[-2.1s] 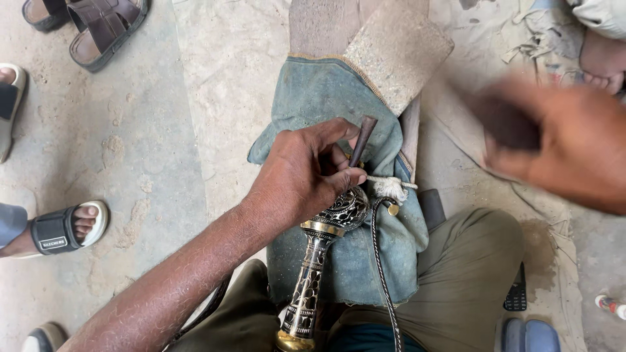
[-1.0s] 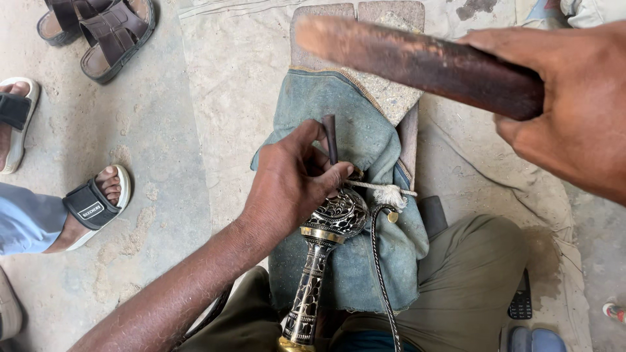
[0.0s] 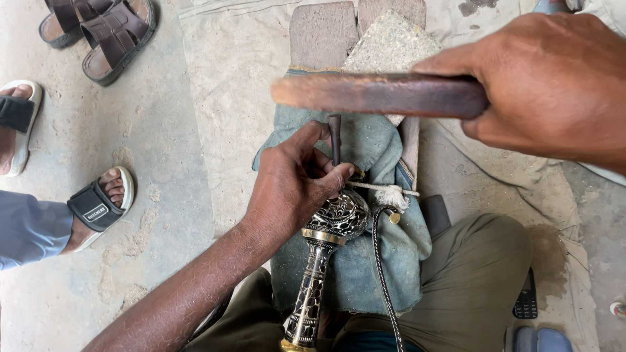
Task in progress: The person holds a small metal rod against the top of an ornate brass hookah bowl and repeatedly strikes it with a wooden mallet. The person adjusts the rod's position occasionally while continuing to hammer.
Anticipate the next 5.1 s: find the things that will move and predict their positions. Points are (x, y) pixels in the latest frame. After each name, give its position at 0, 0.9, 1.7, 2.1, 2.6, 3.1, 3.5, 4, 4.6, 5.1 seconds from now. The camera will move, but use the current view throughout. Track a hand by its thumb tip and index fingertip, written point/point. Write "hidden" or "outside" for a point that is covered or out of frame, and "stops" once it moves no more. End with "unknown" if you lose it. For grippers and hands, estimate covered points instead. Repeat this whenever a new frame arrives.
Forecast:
small metal chisel rod: (336, 148) (337, 151) (391, 165) (390, 174) (391, 177) (389, 181) (391, 185) (391, 191) (390, 195) (393, 196)
flat wooden mallet stick: (391, 95) (395, 104) (502, 212) (564, 274) (541, 216) (525, 228) (518, 239) (555, 244) (529, 255) (584, 273)
left hand: (347, 171)/(333, 147) (347, 172)/(336, 144) (383, 192)/(405, 146) (375, 193)/(397, 161) (375, 197)/(404, 155) (374, 201)/(409, 166) (375, 204)/(411, 174) (377, 212)/(417, 181) (378, 216)/(418, 189) (375, 217)/(417, 192)
right hand: (471, 111)/(430, 71) (477, 135)/(444, 103) (388, 235)/(400, 214) (482, 276)/(503, 235) (491, 272)/(505, 237) (506, 279)/(517, 249) (493, 293)/(502, 266) (491, 271)/(508, 254) (490, 296)/(507, 274) (500, 288)/(520, 274)

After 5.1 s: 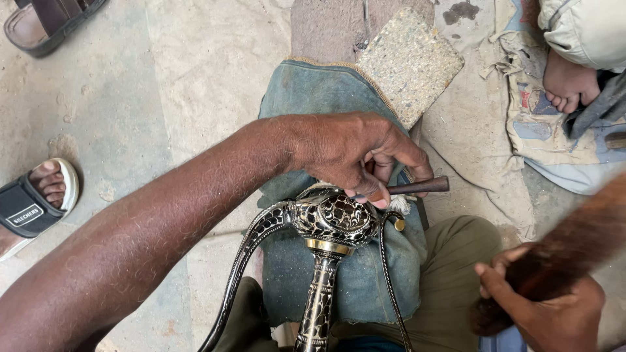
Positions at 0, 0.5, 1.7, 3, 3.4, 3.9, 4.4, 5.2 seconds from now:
small metal chisel rod: (404, 189) (411, 150) (378, 152) (387, 167) (386, 169) (332, 137) (344, 137) (351, 143)
flat wooden mallet stick: (558, 254) (512, 334) (477, 174) (483, 197) (484, 205) (546, 109) (447, 101) (463, 139)
left hand: (387, 211)/(427, 184) (389, 174)/(418, 148) (370, 177)/(386, 128) (374, 190)/(408, 157) (377, 188)/(416, 152) (338, 159)/(325, 134) (348, 160)/(347, 114) (352, 167)/(359, 122)
right hand: (485, 271)/(502, 258) (468, 301)/(482, 278) (475, 225)/(482, 165) (468, 242)/(489, 194) (467, 252)/(492, 207) (482, 180)/(503, 137) (473, 159)/(467, 103) (482, 189)/(472, 143)

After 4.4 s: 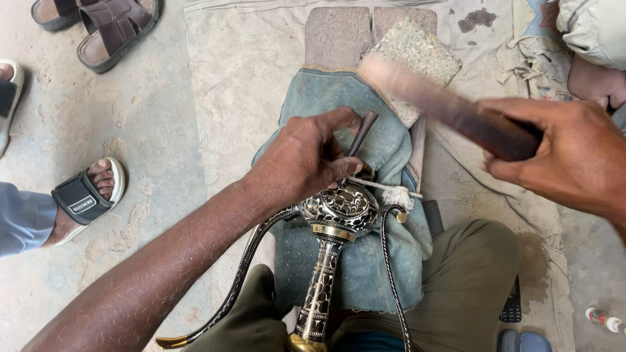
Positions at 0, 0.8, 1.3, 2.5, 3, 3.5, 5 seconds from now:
small metal chisel rod: (357, 144) (363, 149) (370, 156) (382, 159) (381, 163) (349, 147) (361, 148)
flat wooden mallet stick: (460, 113) (478, 151) (497, 150) (563, 166) (541, 169) (499, 155) (541, 108)
left hand: (359, 164)/(360, 124) (363, 171)/(372, 131) (370, 174)/(383, 139) (371, 180)/(394, 140) (369, 182)/(398, 147) (353, 167)/(351, 144) (359, 170)/(370, 136)
right hand: (486, 170)/(479, 116) (498, 201)/(487, 155) (492, 203)/(503, 161) (499, 207)/(525, 172) (506, 217)/(525, 197) (497, 220)/(514, 170) (497, 165)/(515, 115)

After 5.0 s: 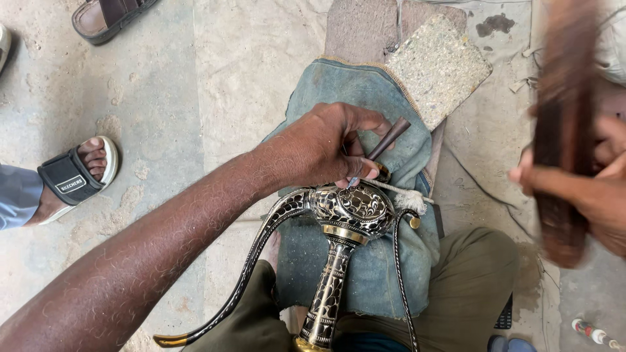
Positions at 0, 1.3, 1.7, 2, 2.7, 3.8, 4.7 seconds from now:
small metal chisel rod: (379, 150) (211, 258) (170, 312) (173, 292) (377, 199) (405, 200) (385, 196)
flat wooden mallet stick: (565, 122) (466, 318) (469, 323) (464, 321) (510, 292) (504, 190) (584, 258)
left hand: (377, 173)/(389, 137) (227, 280)/(221, 266) (198, 320)/(188, 306) (199, 304)/(193, 286) (374, 234)/(385, 208) (385, 221)/(415, 186) (376, 228)/(402, 179)
right hand: (513, 177)/(535, 127) (442, 323)/(452, 320) (443, 324)/(455, 318) (439, 325)/(449, 319) (481, 324)/(490, 297) (506, 243)/(504, 210) (528, 252)/(561, 211)

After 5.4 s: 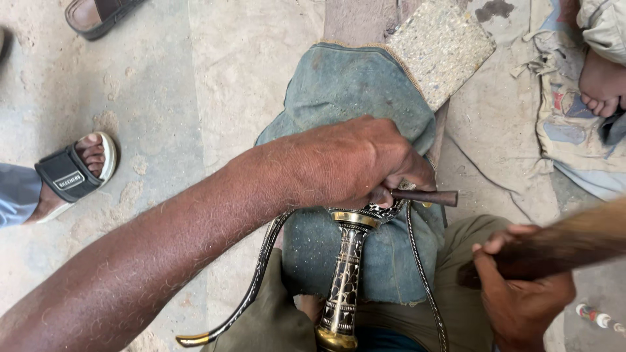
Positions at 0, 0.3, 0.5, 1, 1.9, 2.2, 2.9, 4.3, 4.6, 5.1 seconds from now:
small metal chisel rod: (418, 196) (414, 90) (344, 121) (346, 124) (348, 103) (409, 131) (430, 140) (389, 116) (389, 113) (417, 131)
flat wooden mallet stick: (558, 246) (560, 269) (595, 150) (463, 47) (611, 80) (595, 145) (572, 137) (491, 63) (497, 103) (560, 184)
left hand: (390, 200)/(427, 189) (396, 142)/(421, 103) (353, 147)/(344, 118) (354, 152)/(346, 115) (361, 135)/(356, 107) (405, 157)/(414, 116) (421, 165)/(436, 130) (397, 143)/(382, 132) (402, 137)/(395, 118) (412, 149)/(427, 124)
right hand: (478, 248)/(495, 235) (501, 246)/(545, 235) (530, 207)/(565, 163) (538, 63)/(489, 5) (571, 82)/(608, 38) (536, 197)/(555, 141) (540, 202)/(551, 169) (543, 102)/(505, 53) (557, 131)/(524, 81) (500, 238)/(509, 202)

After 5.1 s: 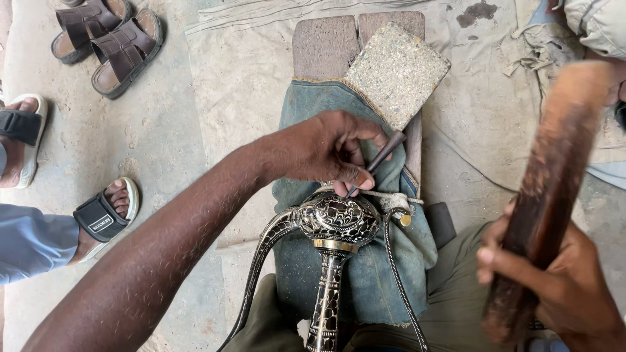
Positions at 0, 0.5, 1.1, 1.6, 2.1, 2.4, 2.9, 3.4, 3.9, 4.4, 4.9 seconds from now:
small metal chisel rod: (377, 161) (389, 178) (378, 163) (372, 166) (380, 167) (390, 188) (388, 195) (397, 199) (386, 187) stops
flat wooden mallet stick: (544, 196) (565, 216) (516, 207) (477, 202) (481, 202) (541, 208) (573, 187) (498, 215) (561, 184) (590, 172) (596, 189)
left hand: (371, 180)/(387, 153) (374, 201)/(409, 175) (372, 186)/(400, 155) (364, 189)/(395, 157) (369, 190)/(397, 159) (377, 217)/(397, 181) (377, 221)/(406, 178) (377, 215)/(401, 186) (380, 215)/(403, 167) stops
right hand: (489, 255)/(497, 217) (487, 269)/(503, 241) (489, 260)/(499, 235) (488, 251)/(501, 232) (473, 265)/(481, 239) (505, 256)/(517, 222) (521, 258)/(534, 229) (507, 273)/(513, 238) (537, 257)/(542, 231) (539, 249)/(549, 220) (532, 250)/(542, 206)

